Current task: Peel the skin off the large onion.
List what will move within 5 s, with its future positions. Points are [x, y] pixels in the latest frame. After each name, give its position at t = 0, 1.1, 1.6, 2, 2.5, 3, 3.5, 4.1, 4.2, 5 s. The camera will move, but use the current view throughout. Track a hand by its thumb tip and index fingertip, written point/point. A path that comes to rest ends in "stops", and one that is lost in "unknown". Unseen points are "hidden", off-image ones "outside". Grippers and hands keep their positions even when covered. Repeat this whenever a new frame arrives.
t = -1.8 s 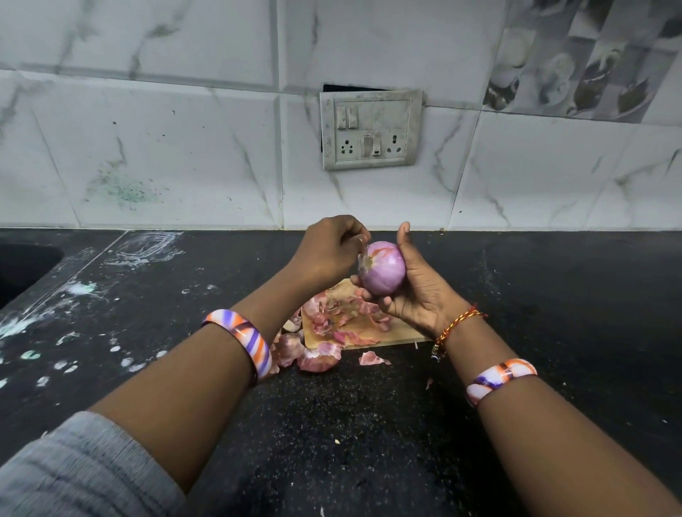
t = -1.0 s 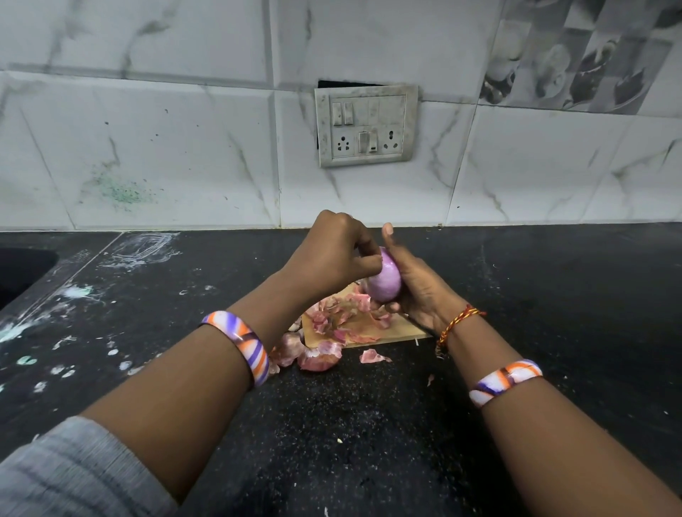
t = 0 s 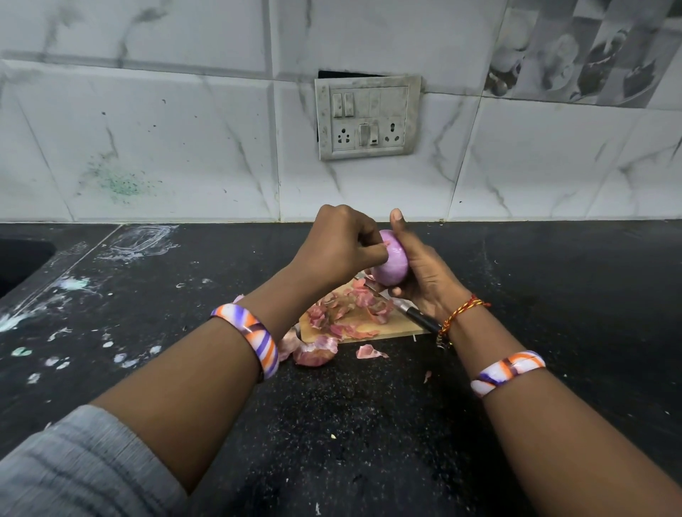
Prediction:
large purple onion: [390, 258] [388, 255] [401, 243] [400, 258] [392, 252] [390, 248] [388, 243] [395, 255] [394, 250] [393, 257]
left hand: [374, 249]/[376, 256] [372, 238]/[379, 241] [362, 223]/[358, 238] [393, 241]/[387, 245] [404, 232]/[386, 238] [375, 236]/[379, 244] [355, 221]/[369, 222] [385, 237]/[386, 246] [371, 225]/[372, 234] [379, 238]/[378, 252]
right hand: [388, 211]/[363, 242] [379, 209]/[364, 239] [409, 207]/[378, 228] [397, 217]/[373, 235] [395, 226]/[383, 234] [393, 229]/[384, 229] [402, 218]/[376, 225] [403, 230]/[380, 237] [403, 225]/[386, 235] [398, 235]/[379, 238]

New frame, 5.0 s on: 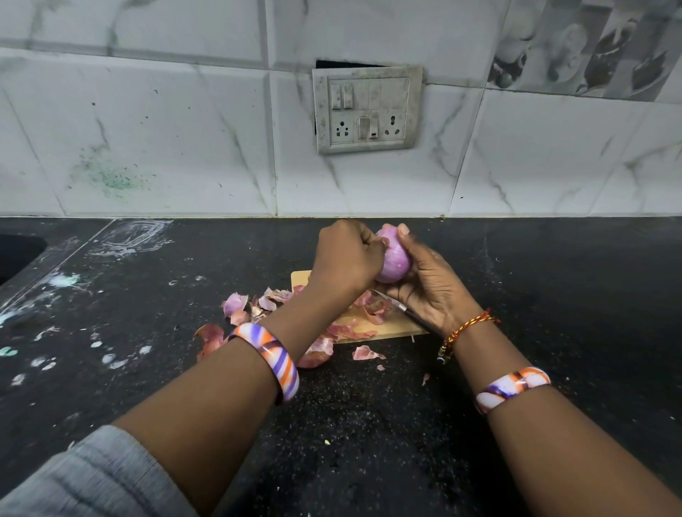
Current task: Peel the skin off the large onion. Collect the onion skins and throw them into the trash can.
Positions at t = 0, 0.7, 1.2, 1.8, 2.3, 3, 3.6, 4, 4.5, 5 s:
large purple onion: [391, 255] [392, 245] [443, 250] [423, 288] [430, 290] stops
black-handled knife: [401, 307] [401, 307] [401, 307] [401, 307] [392, 300] [412, 289] [385, 313] [363, 288] [365, 329] [383, 366]
pile of pink onion skins: [339, 327] [339, 327] [339, 327] [339, 327] [339, 327] [339, 327] [325, 320] [306, 337] [305, 344] [310, 350]
left hand: [377, 236]/[376, 250] [368, 240]/[362, 242] [346, 229]/[344, 259] [337, 267]/[353, 271] [350, 275]/[353, 264] [328, 234]/[321, 221] [282, 248]/[280, 260] [272, 246]/[274, 265] [293, 264]/[288, 246] [286, 276]/[273, 263]
right hand: [396, 233]/[377, 236] [398, 218]/[381, 229] [441, 225]/[438, 233] [404, 297]/[416, 276] [417, 301]/[410, 291] [429, 304]/[421, 296] [404, 336]/[395, 319] [382, 303]/[376, 292] [390, 353]/[376, 333] [419, 392]/[400, 368]

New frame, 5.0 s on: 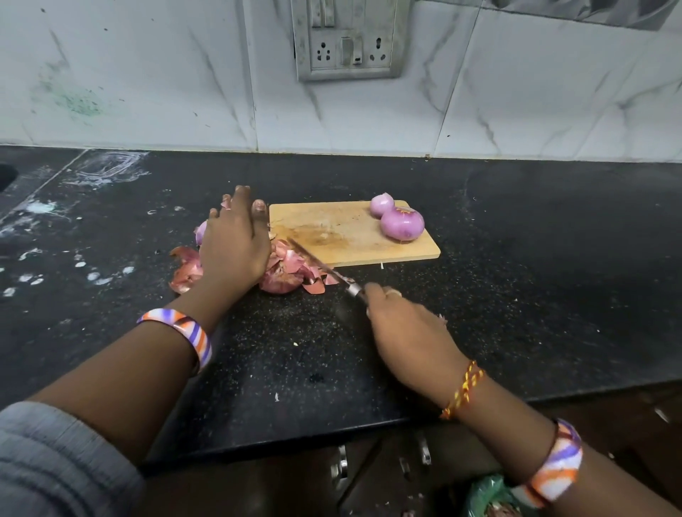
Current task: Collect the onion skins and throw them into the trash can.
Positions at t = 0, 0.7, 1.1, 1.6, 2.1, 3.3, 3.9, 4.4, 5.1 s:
black-handled knife: [350, 286] [363, 230] stops
pile of pink onion skins: [281, 270] [254, 264] [255, 271] [230, 254] [236, 236] [189, 248] [176, 255] [199, 260] [167, 241]
left hand: [258, 201]/[247, 190] [215, 189]/[211, 220] [250, 206]/[264, 246] [227, 210]/[244, 221] [231, 223]/[220, 225] [201, 222]/[200, 221] [176, 210]/[168, 219] [199, 213]/[200, 229] [164, 193]/[151, 201]
right hand: [379, 305]/[364, 287] [366, 275]/[402, 259] [267, 267]/[302, 253] [228, 229]/[215, 234] [195, 200]/[225, 195] [256, 244]/[255, 234] [194, 319]/[241, 324] [214, 233]/[207, 226] [191, 244]/[208, 247]

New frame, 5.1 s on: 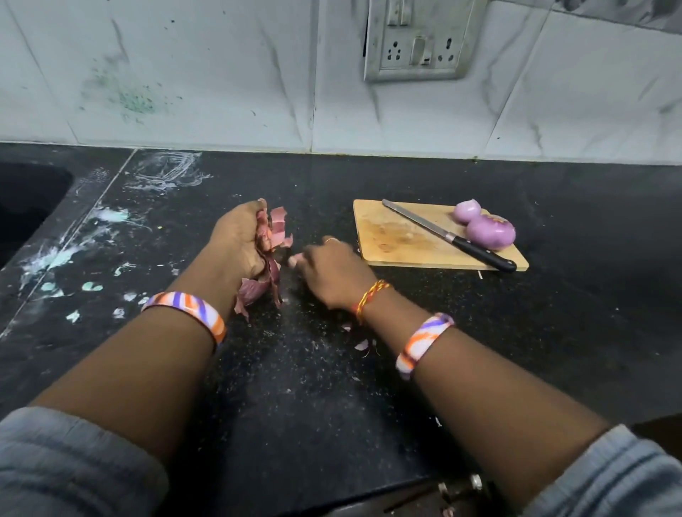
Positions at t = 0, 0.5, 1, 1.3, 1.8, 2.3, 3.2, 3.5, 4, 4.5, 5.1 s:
pile of pink onion skins: [269, 253] [312, 270] [266, 277] [260, 278] [310, 290] [312, 309] outside outside outside outside outside
left hand: [270, 203]/[268, 213] [310, 201]/[325, 240] [266, 217]/[271, 235] [262, 224]/[265, 240] [326, 237]/[324, 254] [325, 253]/[326, 268] [401, 480]/outside outside [442, 501]/outside [432, 499]/outside [427, 477]/outside
right hand: [298, 257]/[305, 258] [333, 236]/[349, 218] [340, 213]/[331, 213] [320, 244]/[312, 242] [418, 299]/[398, 297] [408, 312]/[408, 290] [432, 396]/[402, 378] [437, 465]/[408, 414] outside outside [453, 382]/[424, 360]

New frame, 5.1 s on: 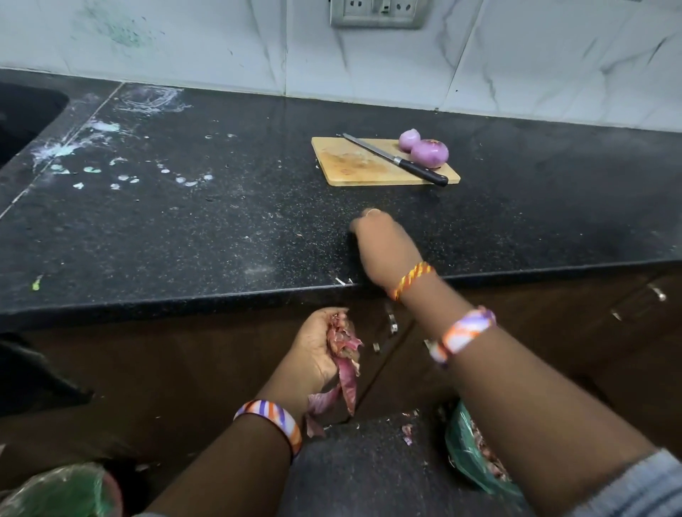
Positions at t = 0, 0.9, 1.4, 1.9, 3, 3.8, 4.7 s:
pile of pink onion skins: [342, 357] [262, 414] outside outside outside hidden hidden
left hand: [353, 312]/[346, 325] [270, 354]/[271, 373] unknown
right hand: [371, 237]/[354, 229] [266, 416]/[258, 388] outside/[61, 511] outside outside [310, 415]/[309, 419] [420, 171]/[442, 155]

